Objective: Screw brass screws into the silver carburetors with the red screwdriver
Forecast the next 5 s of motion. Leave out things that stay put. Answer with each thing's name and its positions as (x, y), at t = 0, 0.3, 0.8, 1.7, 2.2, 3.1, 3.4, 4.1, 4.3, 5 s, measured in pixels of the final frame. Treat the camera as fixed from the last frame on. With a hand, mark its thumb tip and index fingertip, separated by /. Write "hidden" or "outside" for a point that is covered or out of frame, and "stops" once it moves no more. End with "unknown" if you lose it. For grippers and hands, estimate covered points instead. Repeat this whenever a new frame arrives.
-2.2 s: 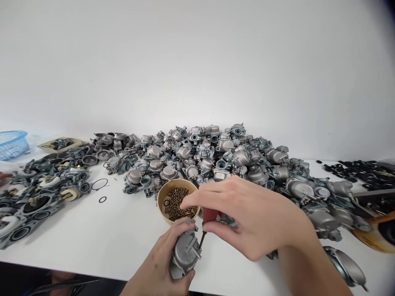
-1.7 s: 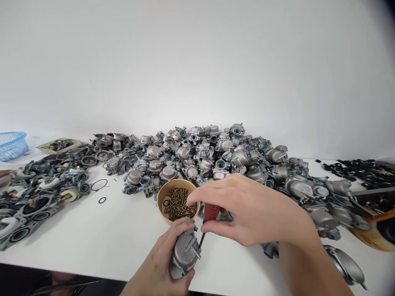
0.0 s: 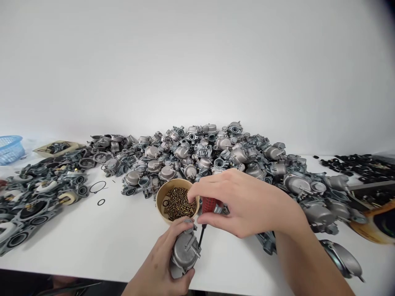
red-handled screwdriver: (206, 220) (205, 220) (204, 222) (204, 224) (205, 231) (205, 222) (205, 227) (204, 223) (203, 225) (204, 230)
right hand: (202, 216)/(193, 209) (204, 219)/(197, 216) (206, 217)/(198, 218) (208, 220)/(202, 223) (215, 235)/(195, 239) (197, 234)/(198, 221) (210, 232)/(196, 225) (206, 223)/(197, 225) (207, 226)/(197, 228) (210, 237)/(198, 236)

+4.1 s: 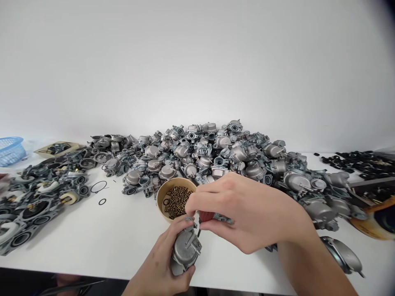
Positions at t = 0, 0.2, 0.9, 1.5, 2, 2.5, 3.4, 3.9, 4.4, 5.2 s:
right hand: (205, 221)/(197, 222) (206, 224)/(197, 225) (210, 235)/(197, 233) (209, 226)/(199, 229) (209, 222)/(198, 227) (211, 225)/(199, 228) (212, 226)/(200, 231) (212, 228)/(196, 230) (211, 228)/(198, 231) (202, 229)/(203, 229)

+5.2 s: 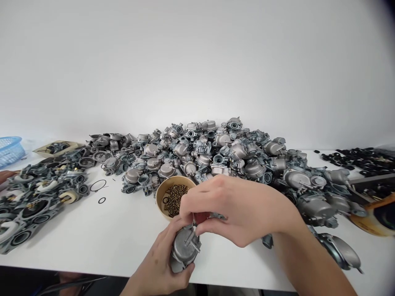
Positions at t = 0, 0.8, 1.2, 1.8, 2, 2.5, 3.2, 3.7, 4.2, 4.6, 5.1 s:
red-handled screwdriver: (201, 219) (199, 217) (198, 217) (199, 215) (199, 217) (200, 216) (202, 215) (205, 215) (210, 209) (293, 238) outside
right hand: (200, 227)/(201, 228) (195, 226)/(198, 220) (196, 225)/(198, 220) (197, 224)/(199, 218) (197, 224)/(198, 220) (196, 223)/(200, 219) (198, 221)/(202, 216) (199, 222)/(203, 219) (203, 212)/(204, 212) (282, 232)/(290, 236) outside

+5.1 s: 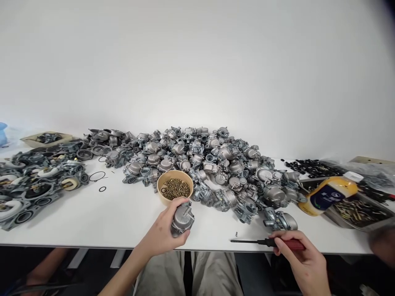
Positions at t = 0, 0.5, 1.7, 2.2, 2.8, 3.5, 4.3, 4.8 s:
red-handled screwdriver: (269, 243) (272, 240) (235, 195) (214, 183) (215, 186) stops
small screw: (236, 234) (236, 232) (204, 211) hidden hidden hidden hidden hidden
right hand: (275, 236)/(284, 240) (278, 235)/(287, 239) (242, 187)/(247, 188) (216, 172)/(221, 172) (218, 177)/(223, 177) (218, 176)/(222, 177) (214, 178)/(216, 173) (217, 174)/(218, 169)

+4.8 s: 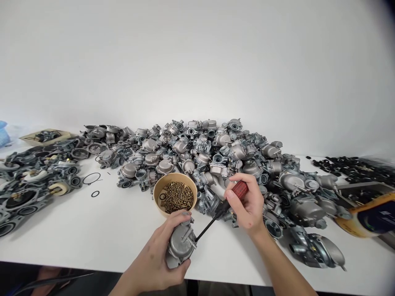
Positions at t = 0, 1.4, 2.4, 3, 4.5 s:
right hand: (228, 189)/(229, 180) (227, 180)/(230, 181) (225, 179)/(229, 182) (223, 181)/(227, 182) (229, 186)/(232, 184)

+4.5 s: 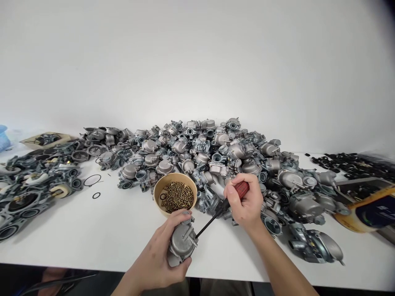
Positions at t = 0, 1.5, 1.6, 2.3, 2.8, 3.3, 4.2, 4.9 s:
red-handled screwdriver: (223, 206) (197, 201) (197, 201) (199, 206) (200, 202) (199, 200) (207, 198) (205, 202)
right hand: (228, 186)/(231, 183) (202, 199)/(180, 197) (202, 200)/(181, 198) (208, 209)/(181, 202) (193, 205)/(187, 197) (187, 204)/(191, 192) (190, 201)/(217, 188) (209, 199)/(206, 196)

